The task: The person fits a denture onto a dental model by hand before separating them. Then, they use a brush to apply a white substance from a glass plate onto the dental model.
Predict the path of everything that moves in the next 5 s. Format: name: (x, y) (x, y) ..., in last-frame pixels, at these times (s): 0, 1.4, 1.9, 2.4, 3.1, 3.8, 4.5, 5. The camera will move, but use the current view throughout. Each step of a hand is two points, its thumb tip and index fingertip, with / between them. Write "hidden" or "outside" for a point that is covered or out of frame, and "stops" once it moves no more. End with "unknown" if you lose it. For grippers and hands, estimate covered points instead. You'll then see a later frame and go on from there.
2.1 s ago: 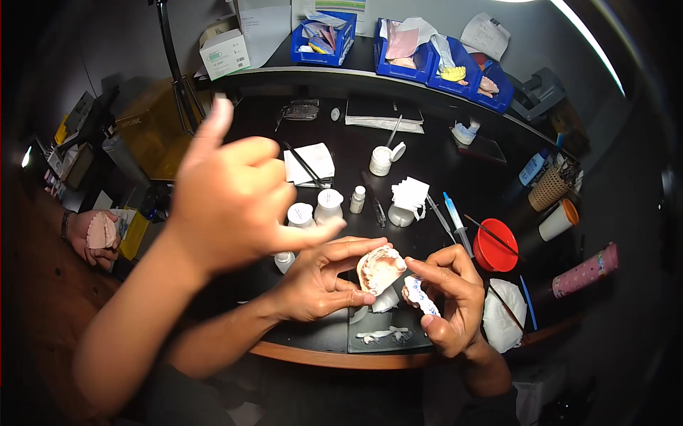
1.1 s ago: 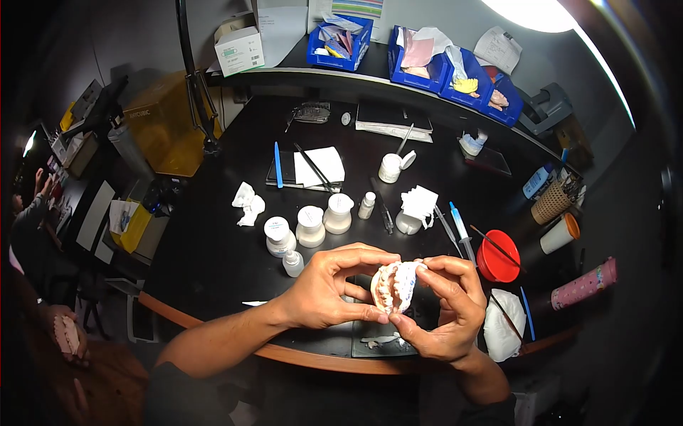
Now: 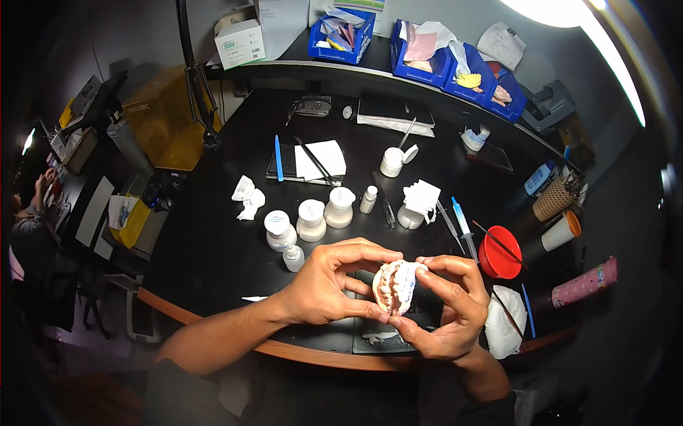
peach plaster dental model: (386, 286) (385, 290) (385, 289) (385, 289) (386, 291) (386, 289) (383, 289) (384, 258)
horseshoe-shaped denture arch: (403, 285) (403, 288) (402, 286) (402, 286) (402, 288) (404, 286) (399, 286) (471, 269)
left hand: (384, 318)/(402, 256) (384, 318)/(402, 259) (385, 317)/(401, 258) (385, 318)/(400, 258) (384, 319)/(401, 259) (383, 320)/(401, 258) (384, 317)/(400, 258) (383, 295)/(388, 234)
right hand: (394, 317)/(417, 272) (394, 320)/(413, 275) (393, 320)/(412, 275) (394, 321)/(412, 273) (396, 322)/(412, 275) (395, 323)/(410, 274) (390, 322)/(405, 277) (449, 294)/(473, 237)

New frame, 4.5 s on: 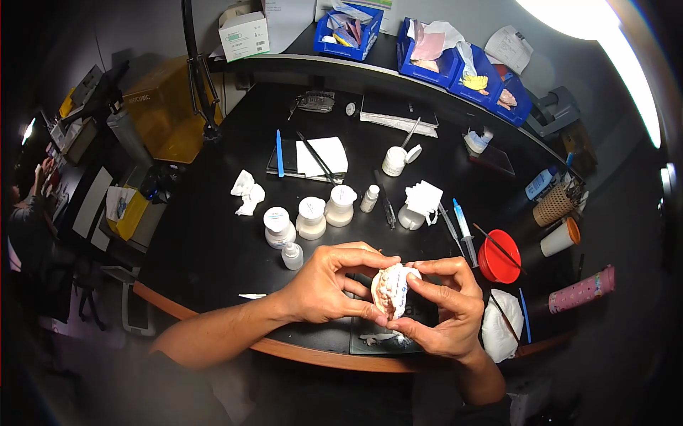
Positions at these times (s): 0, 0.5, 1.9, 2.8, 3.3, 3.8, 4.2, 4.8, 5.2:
peach plaster dental model: (383, 291) (385, 260) (389, 271) (397, 282) (405, 295) (389, 296) (339, 322) stops
horseshoe-shaped denture arch: (399, 288) (471, 273) (442, 292) stops
fine brush with reddish-brown handle: (504, 317) (504, 317) (504, 317) (540, 286) (535, 336) (509, 355) (466, 343) (416, 370) (414, 367)
left hand: (383, 319)/(401, 260) (383, 297)/(390, 235) (382, 302)/(387, 243) (388, 312)/(399, 256) (390, 322)/(409, 270) (380, 326)/(389, 264) (347, 348)/(328, 302) (351, 345)/(340, 300) (352, 347)/(342, 304)
right hand: (389, 324)/(406, 280) (449, 298)/(475, 242) (541, 314)/(546, 307) (534, 290)/(535, 287) (537, 346)/(540, 342) (512, 379)/(502, 374) (482, 355)/(462, 352) (400, 366)/(402, 358) (399, 365)/(401, 360)

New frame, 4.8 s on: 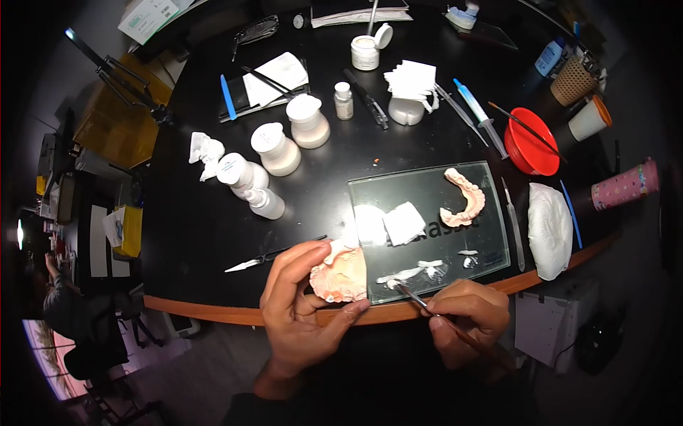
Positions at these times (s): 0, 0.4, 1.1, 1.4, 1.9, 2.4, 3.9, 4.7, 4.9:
peach plaster dental model: (339, 273) (340, 276) (339, 274) (339, 274) (340, 275) (344, 277) (356, 315) (353, 309) (352, 309)
fine brush with reddish-brown handle: (454, 327) (454, 328) (459, 327) (455, 328) (457, 328) (456, 326) (423, 343) (410, 331) (408, 330)
left hand: (365, 299)/(330, 246) (366, 302)/(333, 252) (365, 306)/(320, 247) (362, 304)/(322, 251) (363, 304)/(326, 254) (361, 308)/(321, 253) (337, 351)/(361, 277) (310, 331)/(357, 270) (307, 330)/(355, 270)
right hand: (433, 316)/(434, 305) (432, 314)/(434, 307) (435, 308)/(435, 308) (427, 310)/(427, 304) (432, 308)/(431, 308) (429, 310)/(427, 306) (394, 343)/(397, 336) (398, 331)/(406, 327) (396, 331)/(409, 326)

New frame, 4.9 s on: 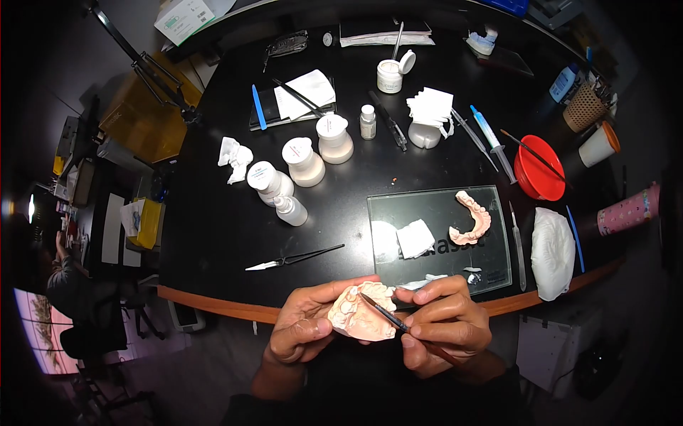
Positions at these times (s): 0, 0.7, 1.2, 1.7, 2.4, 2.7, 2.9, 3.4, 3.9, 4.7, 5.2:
right hand: (401, 333)/(413, 329) (395, 336)/(409, 330) (400, 336)/(411, 332) (394, 336)/(402, 332) stops

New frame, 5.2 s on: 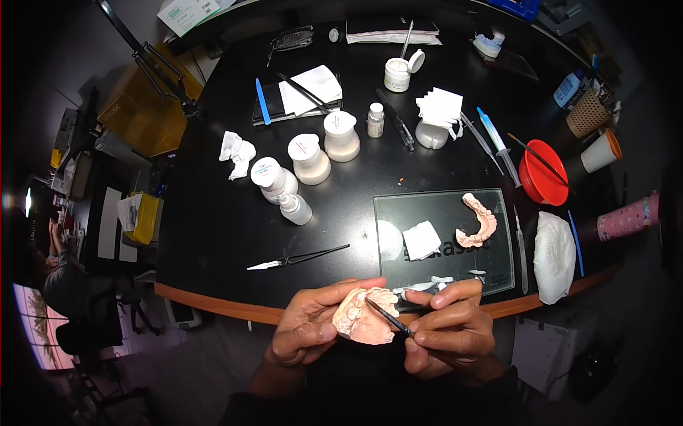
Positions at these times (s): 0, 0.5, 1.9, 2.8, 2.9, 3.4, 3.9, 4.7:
peach plaster dental model: (366, 316) (366, 316) (354, 304) stops
fine brush with reddish-brown handle: (415, 337) (415, 337) (468, 336) (459, 341) (459, 340) (425, 330) (409, 326) (454, 333)
left hand: (326, 331)/(374, 278) (327, 332)/(374, 277) (308, 318)/(357, 268) unknown
right hand: (401, 340)/(410, 336) (401, 341)/(409, 337) (462, 335)/(467, 328) (431, 327)/(438, 322) (432, 328)/(439, 321) (410, 332)/(419, 322) (399, 337)/(402, 327) (438, 332)/(444, 325)

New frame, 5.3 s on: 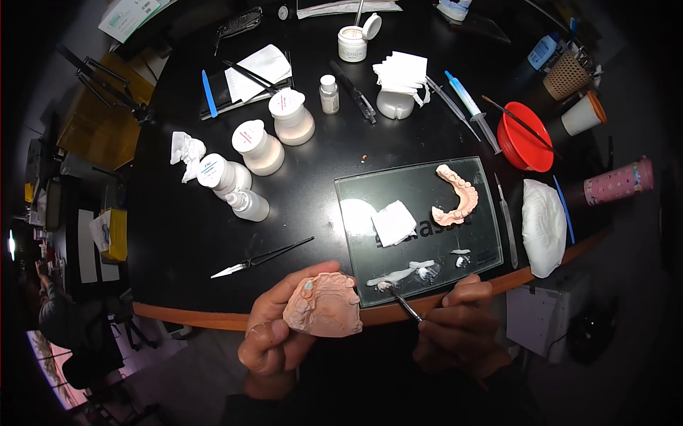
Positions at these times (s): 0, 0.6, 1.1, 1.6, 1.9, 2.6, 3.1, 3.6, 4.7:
fine brush with reddish-brown handle: (429, 327) (572, 177) (584, 286) (482, 314) (481, 312) (484, 313) (485, 313) (481, 311) (379, 335)
right hand: (415, 333)/(420, 330) (555, 166)/(557, 162) (579, 271)/(576, 267) (464, 307)/(471, 303) (462, 304)/(468, 299) (462, 307)/(470, 301) (460, 307)/(469, 301) (463, 307)/(471, 302) (373, 347)/(371, 341)

